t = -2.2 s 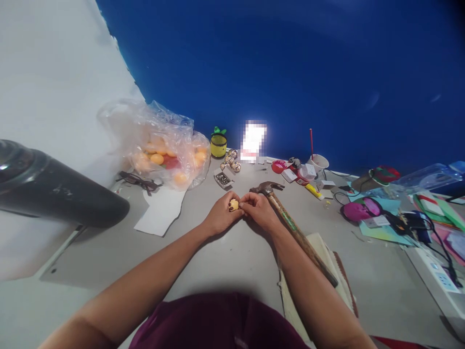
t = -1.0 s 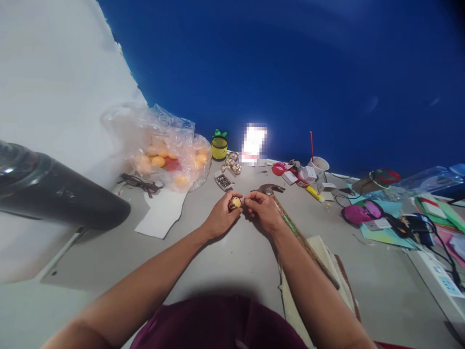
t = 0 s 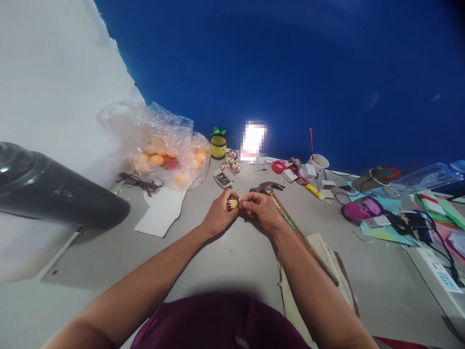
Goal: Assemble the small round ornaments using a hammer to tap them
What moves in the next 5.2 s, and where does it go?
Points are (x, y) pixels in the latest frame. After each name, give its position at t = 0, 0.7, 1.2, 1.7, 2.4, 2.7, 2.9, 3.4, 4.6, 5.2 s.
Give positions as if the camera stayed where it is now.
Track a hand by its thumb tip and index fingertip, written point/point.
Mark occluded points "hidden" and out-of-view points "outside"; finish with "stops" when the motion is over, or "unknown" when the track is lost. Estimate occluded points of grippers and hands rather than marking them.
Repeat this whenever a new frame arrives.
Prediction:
small round studded yellow ornament: (232, 204) (235, 204) (236, 206) (236, 207) (237, 207) (237, 207) (237, 206) (233, 206) (223, 193) (226, 195)
claw hammer with wooden handle: (294, 227) (294, 227) (294, 227) (294, 227) (294, 227) (294, 227) (294, 227) (294, 227) (287, 215) (290, 222)
left hand: (243, 207)/(237, 201) (241, 207)/(240, 203) (239, 208)/(239, 204) (238, 209)/(239, 205) (236, 210)/(238, 208) (237, 210)/(238, 207) (237, 209)/(238, 208) (240, 210)/(239, 206) (232, 198)/(229, 189) (231, 201)/(232, 189)
right hand: (240, 204)/(242, 204) (238, 206)/(241, 205) (237, 208)/(240, 207) (237, 207)/(240, 208) (236, 209)/(240, 210) (237, 209)/(240, 210) (236, 208)/(240, 208) (238, 204)/(243, 204) (267, 198)/(273, 189) (263, 200)/(262, 198)

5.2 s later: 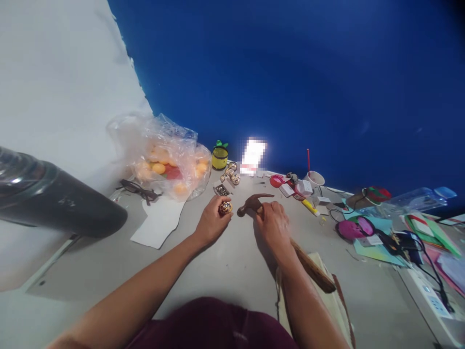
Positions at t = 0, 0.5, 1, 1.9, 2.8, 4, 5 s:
claw hammer with wooden handle: (287, 238) (277, 232) (279, 232) (277, 228) (281, 229) (285, 237) (282, 233)
right hand: (260, 214)/(260, 212) (250, 215)/(250, 212) (252, 214)/(253, 211) (249, 215)/(248, 211) (254, 214)/(254, 212) (250, 207)/(248, 205) (242, 192)/(241, 198)

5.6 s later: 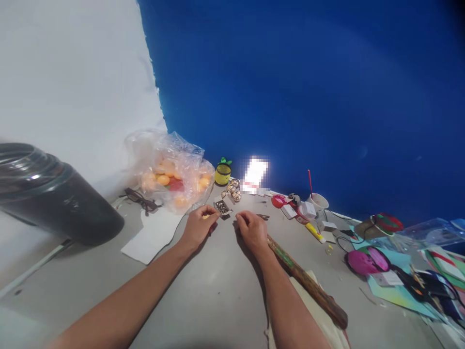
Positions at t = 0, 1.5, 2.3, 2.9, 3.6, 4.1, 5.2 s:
small round studded yellow ornament: (206, 216) hidden hidden hidden hidden hidden (227, 213)
left hand: (220, 214)/(217, 218) (225, 205)/(223, 207) (225, 211)/(223, 216) unknown
right hand: (238, 215)/(236, 220) (238, 215)/(234, 219) (237, 215)/(235, 219) (237, 215)/(235, 219) (237, 215)/(235, 218) (233, 216)/(230, 216) (245, 216)/(246, 216)

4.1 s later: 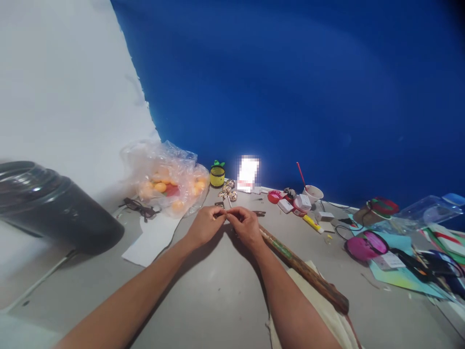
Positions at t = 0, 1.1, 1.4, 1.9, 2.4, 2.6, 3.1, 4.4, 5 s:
small round studded yellow ornament: hidden (221, 212) (224, 213) (219, 218) (222, 221) stops
left hand: (225, 215)/(228, 219) (226, 219)/(228, 204) (228, 220)/(228, 207) (226, 223)/(226, 215) (229, 225)/(228, 218) (229, 227)/(227, 221) (229, 227)/(229, 222) (222, 229)/(224, 228) (228, 226)/(226, 226)
right hand: (228, 214)/(226, 215) (237, 212)/(240, 213) (236, 213)/(238, 214) (233, 215)/(236, 217) (229, 219)/(232, 220) (227, 221)/(229, 222) (225, 224)/(228, 224) (222, 226)/(225, 228) (224, 223)/(227, 225)

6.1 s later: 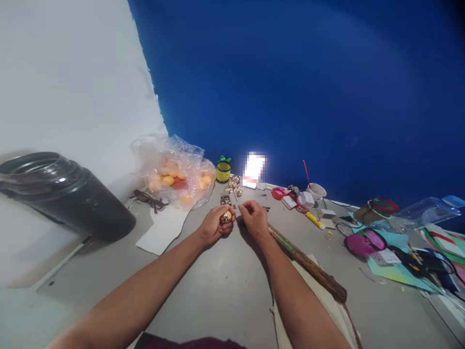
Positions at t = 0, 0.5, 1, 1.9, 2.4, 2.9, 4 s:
small round studded yellow ornament: (226, 217) (234, 217) (232, 215) (234, 206) (235, 205) (217, 203) (219, 209)
left hand: (232, 205)/(234, 213) (234, 211)/(239, 210) (233, 210)/(237, 208) (232, 203)/(235, 201) (238, 209)/(239, 201) (222, 199)/(222, 200) (226, 210)/(227, 209)
right hand: (239, 205)/(242, 210) (240, 206)/(241, 210) (240, 205)/(239, 208) (226, 212)/(228, 202) (230, 210)/(230, 198) (243, 206)/(239, 196) (236, 210)/(231, 206)

